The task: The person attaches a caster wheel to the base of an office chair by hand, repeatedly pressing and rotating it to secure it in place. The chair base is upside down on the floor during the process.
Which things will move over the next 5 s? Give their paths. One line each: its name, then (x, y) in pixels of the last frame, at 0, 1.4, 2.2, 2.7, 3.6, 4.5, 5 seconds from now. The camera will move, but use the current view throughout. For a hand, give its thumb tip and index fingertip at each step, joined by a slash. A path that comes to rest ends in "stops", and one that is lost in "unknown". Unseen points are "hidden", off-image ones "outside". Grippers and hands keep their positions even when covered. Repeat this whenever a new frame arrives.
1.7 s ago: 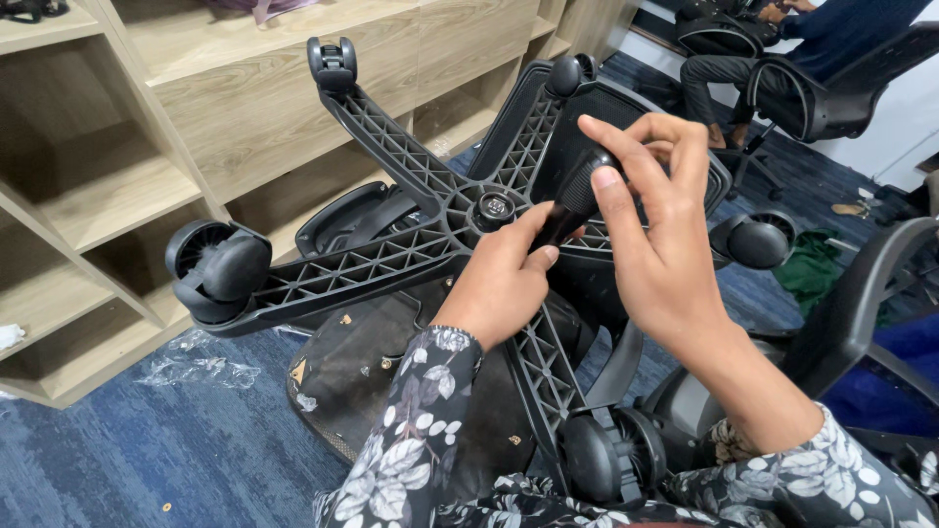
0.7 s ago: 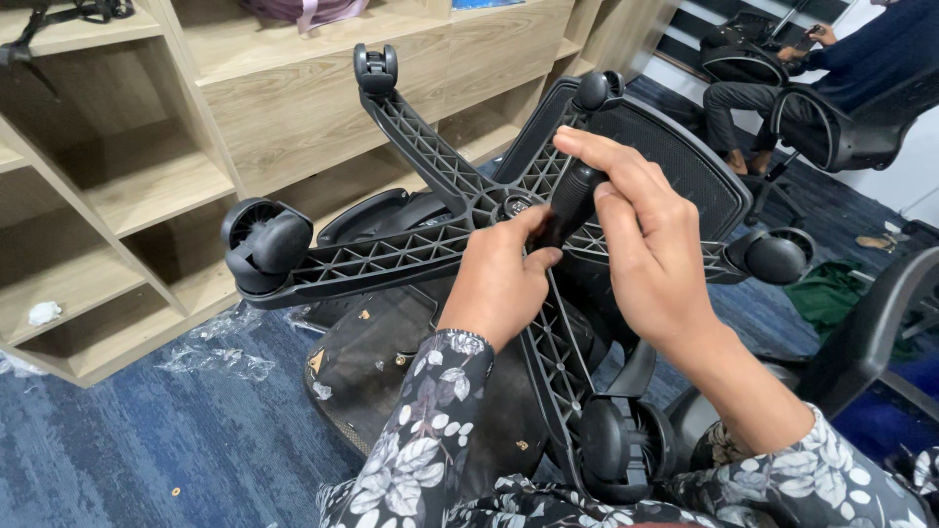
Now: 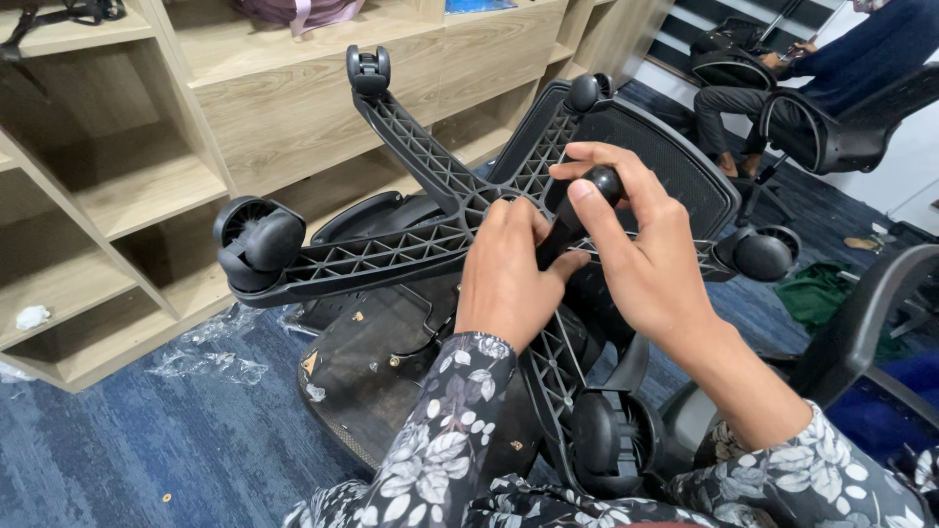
black-handled screwdriver: (569, 223) (564, 211) (557, 212) (571, 209) (569, 204) (575, 206) (568, 208)
left hand: (577, 262)/(536, 241) (562, 247)/(528, 237) (549, 253)/(547, 225) (532, 273)/(529, 226) (529, 281)/(532, 255) stops
right hand: (581, 191)/(574, 154) (550, 219)/(562, 202) (540, 249)/(534, 224) (566, 235)/(544, 219) (552, 242)/(560, 228) (565, 236)/(543, 223) (570, 242)/(565, 221)

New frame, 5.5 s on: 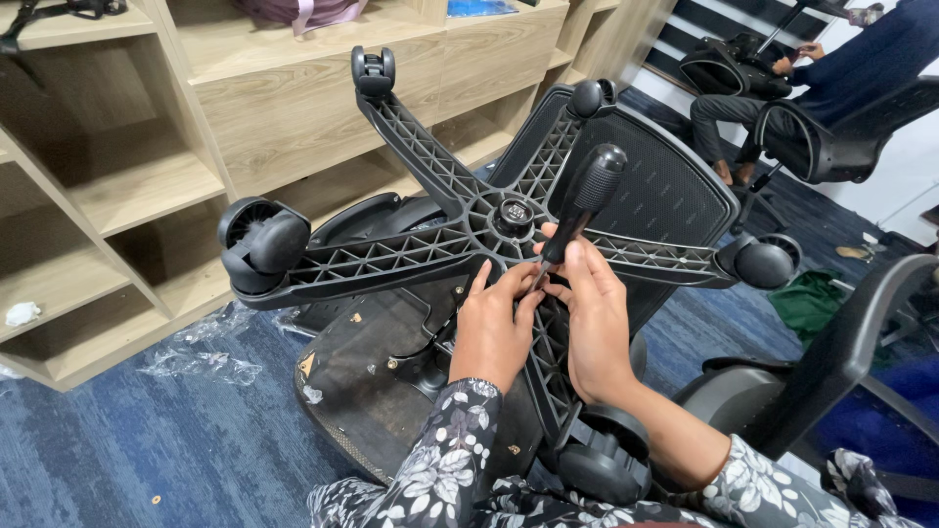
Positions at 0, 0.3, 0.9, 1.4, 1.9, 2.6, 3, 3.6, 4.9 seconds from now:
black-handled screwdriver: (575, 216) (578, 219) (583, 233) (562, 218) (574, 228) (572, 232) (572, 236) (560, 240) (577, 252)
left hand: (533, 291)/(537, 265) (534, 290)/(539, 265) (533, 292)/(535, 269) (529, 290)/(531, 269) (524, 294)/(529, 275) (520, 297)/(525, 276) (516, 296)/(522, 278) (517, 294)/(520, 276) (511, 298)/(523, 290)
right hand: (574, 250)/(548, 231) (548, 262)/(558, 226) (548, 257)/(540, 237) (553, 257)/(554, 229) (559, 258)/(558, 222) (547, 263)/(561, 231) (549, 265)/(561, 230) (540, 265)/(556, 228) (530, 272)/(567, 220)

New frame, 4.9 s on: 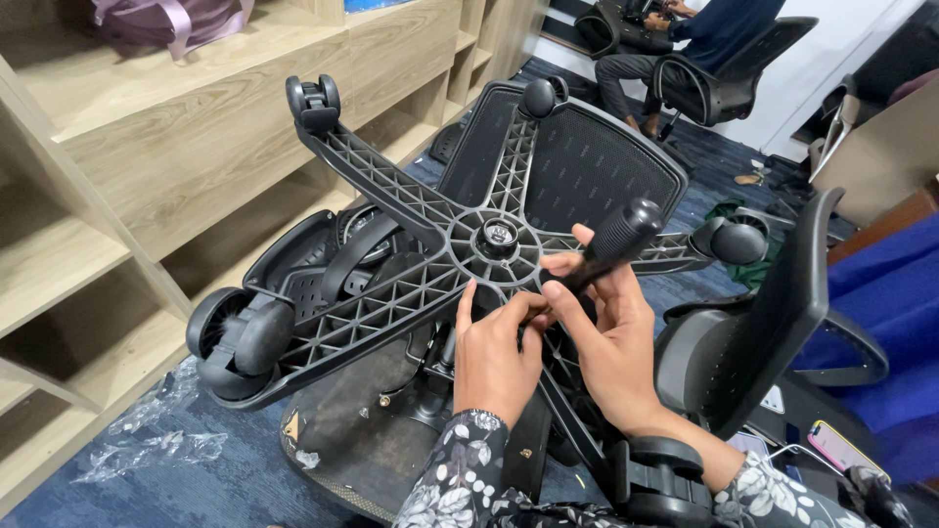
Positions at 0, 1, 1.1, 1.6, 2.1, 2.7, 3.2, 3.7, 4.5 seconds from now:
black-handled screwdriver: (594, 263) (594, 272) (581, 263) (568, 262) (558, 257) (601, 271) (554, 245) (588, 263) (571, 258)
right hand: (556, 295)/(579, 233) (552, 297)/(582, 229) (556, 296)/(574, 242) (545, 300)/(552, 242) (536, 304)/(543, 264) (540, 298)/(552, 259) (539, 295)/(544, 262) (545, 291)/(556, 250) (550, 298)/(574, 253)

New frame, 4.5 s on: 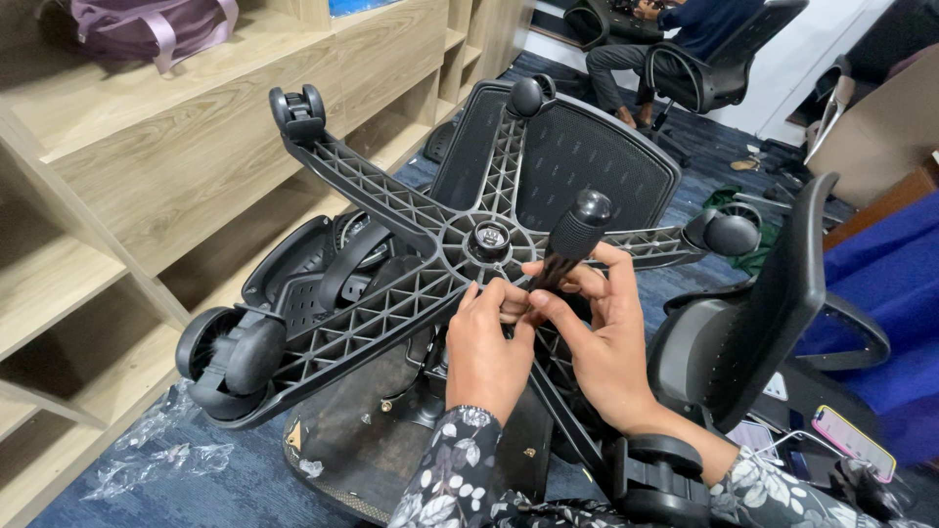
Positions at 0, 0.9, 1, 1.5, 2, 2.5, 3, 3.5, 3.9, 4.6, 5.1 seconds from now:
black-handled screwdriver: (560, 257) (583, 263) (568, 251) (593, 262) (551, 240) (584, 251) (562, 237) (567, 233) (583, 249) (577, 239) (595, 254)
left hand: (527, 312)/(524, 308) (525, 315)/(541, 308) (518, 313)/(532, 306) (540, 312)/(542, 282) (520, 301)/(532, 291) (533, 302)/(545, 283) (539, 300)/(528, 297) (532, 307)/(542, 290) (537, 311)/(535, 301) (525, 308)/(535, 294) (533, 314)/(551, 294)
right hand: (541, 298)/(563, 251) (548, 287)/(550, 229) (547, 289)/(547, 234) (544, 288)/(540, 254) (532, 294)/(533, 249) (552, 277)/(550, 231) (543, 290)/(544, 238) (566, 274)/(559, 228) (553, 284)/(560, 232) (547, 288)/(559, 237) (564, 284)/(579, 223)

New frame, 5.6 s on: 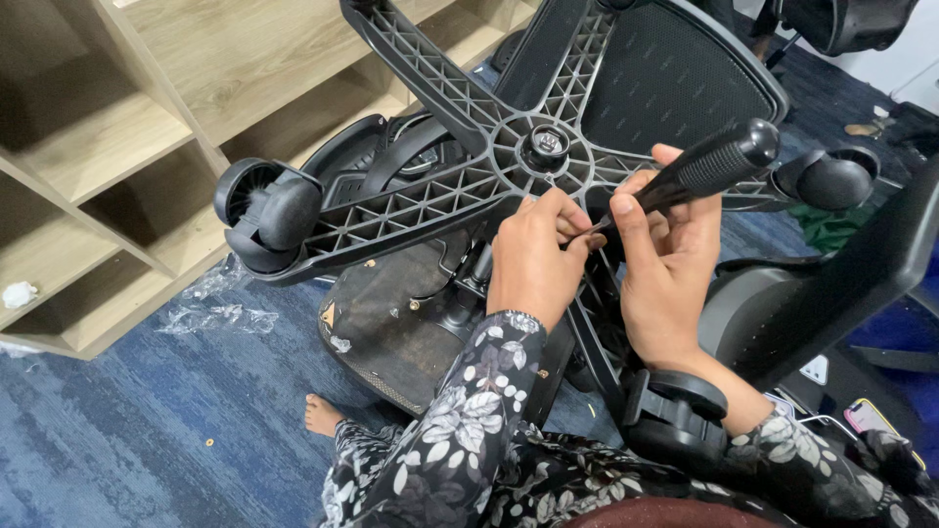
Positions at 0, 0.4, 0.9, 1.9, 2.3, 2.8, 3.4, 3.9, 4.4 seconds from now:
black-handled screwdriver: (671, 186) (662, 175) (655, 169) (638, 148) (721, 107) (731, 177) (739, 208) (719, 237) (742, 248)
left hand: (590, 238)/(576, 227) (580, 230)/(602, 209) (574, 226)/(581, 219) (560, 244)/(589, 200) (630, 223)/(646, 182) (650, 309)/(678, 295) (652, 324)/(673, 314) (636, 344)/(652, 325) (645, 337)/(656, 317)
right hand: (623, 199)/(666, 146) (641, 197)/(669, 135) (620, 200)/(657, 154) (619, 184)/(620, 136) (704, 141)/(705, 101) (732, 214)/(703, 164) (729, 248)/(705, 192) (713, 283)/(694, 229) (723, 292)/(717, 248)

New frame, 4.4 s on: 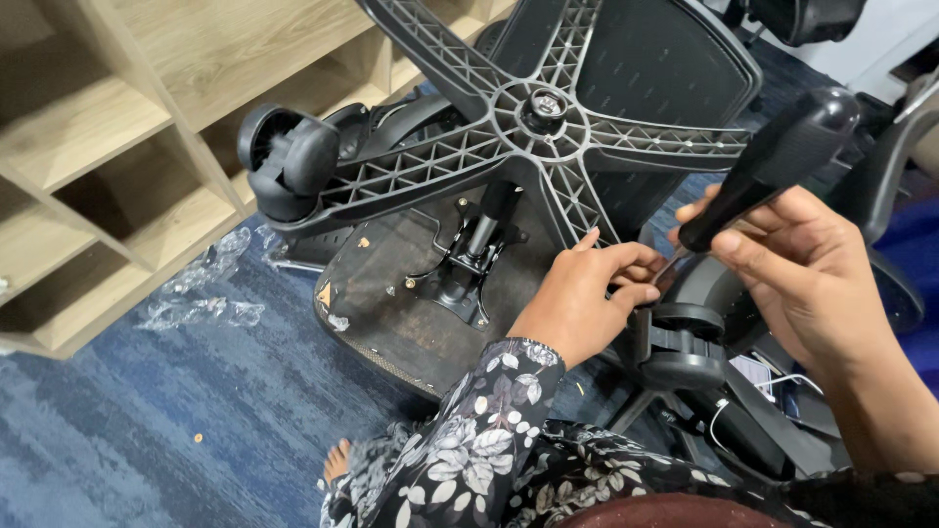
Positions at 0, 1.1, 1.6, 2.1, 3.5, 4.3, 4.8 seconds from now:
black-handled screwdriver: (739, 195) (765, 206) (773, 178) (764, 184) (772, 199) (734, 205) (747, 192)
left hand: (648, 290)/(658, 271) (682, 294)/(663, 282) (728, 227)/(740, 187) (757, 246)/(742, 183) (756, 260)/(760, 162) (704, 249)/(712, 199) (728, 248)/(737, 156)
right hand: (723, 238)/(715, 196) (806, 183)/(808, 124) (826, 155)/(838, 67) (825, 136)/(839, 93) (815, 190)/(828, 119) (798, 193)/(806, 116) (814, 162)/(813, 91)

